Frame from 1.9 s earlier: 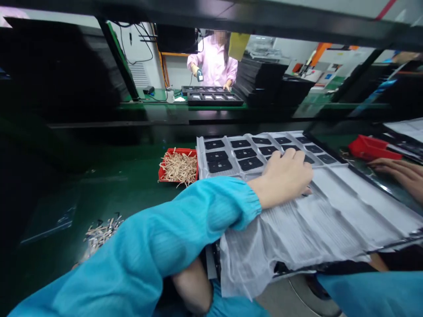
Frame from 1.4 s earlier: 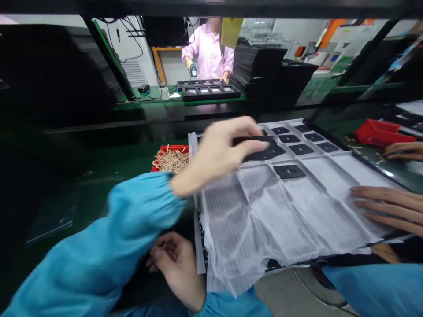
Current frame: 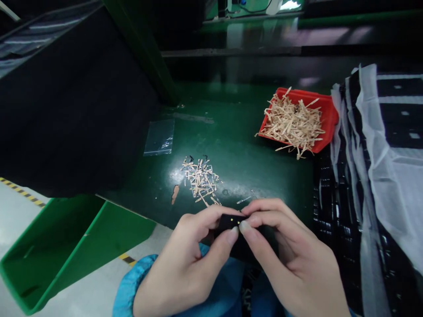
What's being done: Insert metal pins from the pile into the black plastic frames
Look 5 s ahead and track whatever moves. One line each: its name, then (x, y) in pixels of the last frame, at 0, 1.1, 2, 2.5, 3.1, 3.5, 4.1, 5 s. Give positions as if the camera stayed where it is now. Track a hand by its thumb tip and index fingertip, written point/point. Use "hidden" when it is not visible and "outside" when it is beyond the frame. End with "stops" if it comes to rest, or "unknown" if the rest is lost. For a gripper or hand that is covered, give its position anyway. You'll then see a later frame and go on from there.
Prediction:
black plastic frame: (233, 225) (223, 228) (228, 230) (235, 227) (234, 230) (236, 237) (234, 231) (244, 226)
left hand: (300, 224)/(310, 215) (271, 204)/(282, 226) (302, 219)/(291, 222) (285, 204)/(289, 221) (291, 224)/(307, 231) (290, 231)/(310, 238) (285, 228)/(301, 226) (294, 225)/(311, 229)
right hand: (304, 222)/(303, 230) (299, 222)/(303, 225) (315, 231)/(312, 231) (316, 218)/(311, 208) (315, 221)/(309, 224) (311, 224)/(311, 231) (312, 222)/(307, 224) (323, 218)/(318, 224)

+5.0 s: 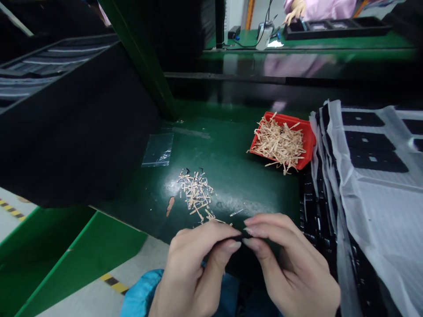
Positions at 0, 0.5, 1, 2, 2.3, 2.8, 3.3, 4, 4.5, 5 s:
black plastic frame: (241, 237) (247, 247) (255, 263) (255, 253) (227, 187) (242, 143) (253, 109) stops
thin black metal pin strip: hidden hidden hidden hidden hidden hidden hidden (236, 203) (240, 205) (249, 211)
left hand: (286, 237)/(301, 241) (301, 259)/(315, 259) (310, 274)/(319, 270) (305, 260)/(325, 259) (287, 168)/(291, 169) (292, 131)/(292, 123) (292, 227)/(286, 215) (292, 197)/(294, 207) (296, 198)/(298, 205) (304, 206)/(303, 208)
right hand: (312, 230)/(307, 236) (323, 246)/(319, 260) (332, 252)/(325, 282) (331, 241)/(325, 253) (314, 218)/(312, 206) (310, 226)/(302, 228) (334, 228)/(326, 232) (298, 232)/(292, 227) (301, 226)/(291, 223) (306, 231)/(297, 229)

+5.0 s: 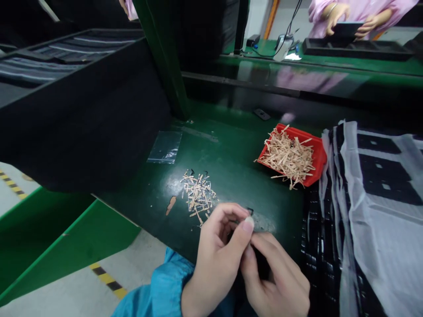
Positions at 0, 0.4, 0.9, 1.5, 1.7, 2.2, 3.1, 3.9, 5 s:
black plastic frame: hidden hidden hidden hidden outside outside (207, 168) (222, 220) (232, 222)
thin black metal pin strip: (251, 213) (249, 232) (180, 173) (240, 201) (241, 195) (239, 205) (235, 227) (237, 223) (239, 227)
left hand: (307, 217)/(305, 218) (301, 214)/(307, 224) (245, 181)/(237, 167) (271, 202)/(270, 185) (340, 190)/(339, 196) outside (275, 169)/(268, 162) (276, 223)/(285, 217) (276, 219)/(287, 229)
right hand: (306, 242)/(298, 239) (313, 246)/(309, 242) unknown

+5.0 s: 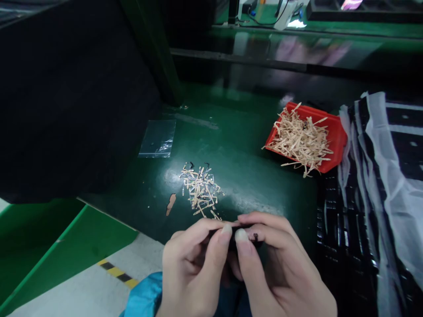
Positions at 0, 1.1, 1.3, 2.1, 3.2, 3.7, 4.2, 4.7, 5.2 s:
black plastic frame: (234, 234) (241, 232) (241, 232) (235, 233) (240, 240) (233, 242) (227, 238) (229, 248) (206, 240)
thin black metal pin strip: (243, 234) (246, 229) (245, 230) (248, 225) (250, 229) (241, 234) hidden hidden hidden
left hand: (287, 221)/(300, 231) (288, 215)/(301, 223) (289, 216)/(301, 226) (282, 217)/(302, 216) (296, 220)/(307, 222) (294, 218)/(295, 230) (278, 207)/(289, 220) (286, 212)/(283, 232) (292, 213)/(281, 229)
right hand: (299, 235)/(298, 239) (304, 233)/(303, 234) (303, 233)/(303, 234) (309, 223)/(306, 227) (309, 228)/(309, 233) (303, 235)/(298, 238) (316, 231)/(325, 219) (310, 240)/(322, 234) (307, 238)/(305, 232)

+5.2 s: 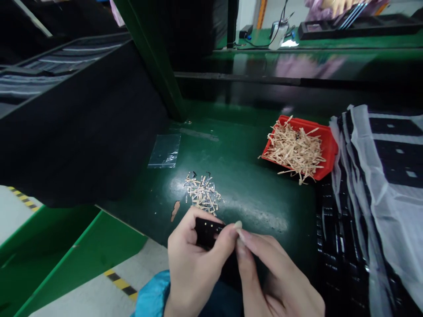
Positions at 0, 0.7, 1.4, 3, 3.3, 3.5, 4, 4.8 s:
black plastic frame: (213, 232) (226, 252) (226, 262) (238, 123) stops
thin black metal pin strip: hidden hidden hidden hidden hidden (200, 179) (221, 228) (224, 232)
left hand: (289, 217)/(278, 232) (288, 255)/(297, 244) (289, 283)/(298, 270) (263, 163)/(268, 165) (270, 173)/(269, 170) (263, 167)/(263, 174) (281, 199)/(284, 212) (281, 220)/(284, 217)
right hand: (302, 241)/(296, 232) (300, 243)/(297, 246) (310, 253)/(303, 277) (288, 262)/(279, 269) (288, 249)/(277, 252) (289, 238)/(283, 230) (296, 234)/(287, 234) (287, 241)/(280, 247)

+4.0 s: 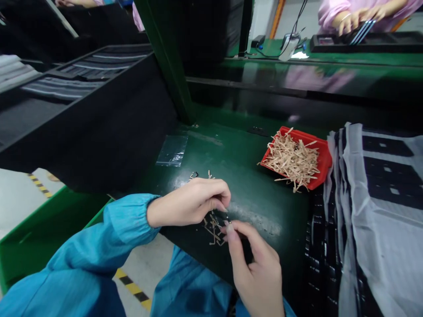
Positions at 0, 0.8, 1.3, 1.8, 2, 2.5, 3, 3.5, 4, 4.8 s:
black plastic frame: (395, 192) (395, 192) (395, 192) (395, 192) (395, 192) (395, 192) (395, 192) (395, 192) (393, 157) (280, 129)
thin black metal pin strip: (226, 217) (228, 221) (207, 198) (240, 232) (242, 231) (264, 194) (265, 201) (265, 208) (263, 205) (258, 228)
tan backing paper strip: hidden (229, 226) (236, 220) hidden hidden hidden hidden hidden hidden hidden
left hand: (280, 198)/(281, 209) (278, 216)/(281, 215) (252, 189)/(258, 192) (286, 253)/(269, 178) (292, 236)/(294, 185) outside outside outside outside (339, 140)/(333, 133)
right hand: (290, 230)/(282, 229) (282, 236)/(275, 240) (305, 250)/(294, 246) (302, 235)/(275, 236) (302, 230)/(283, 243) (329, 233)/(308, 223) (334, 258)/(318, 232) (328, 248)/(305, 236) (328, 248)/(308, 238) (324, 256)/(314, 258)

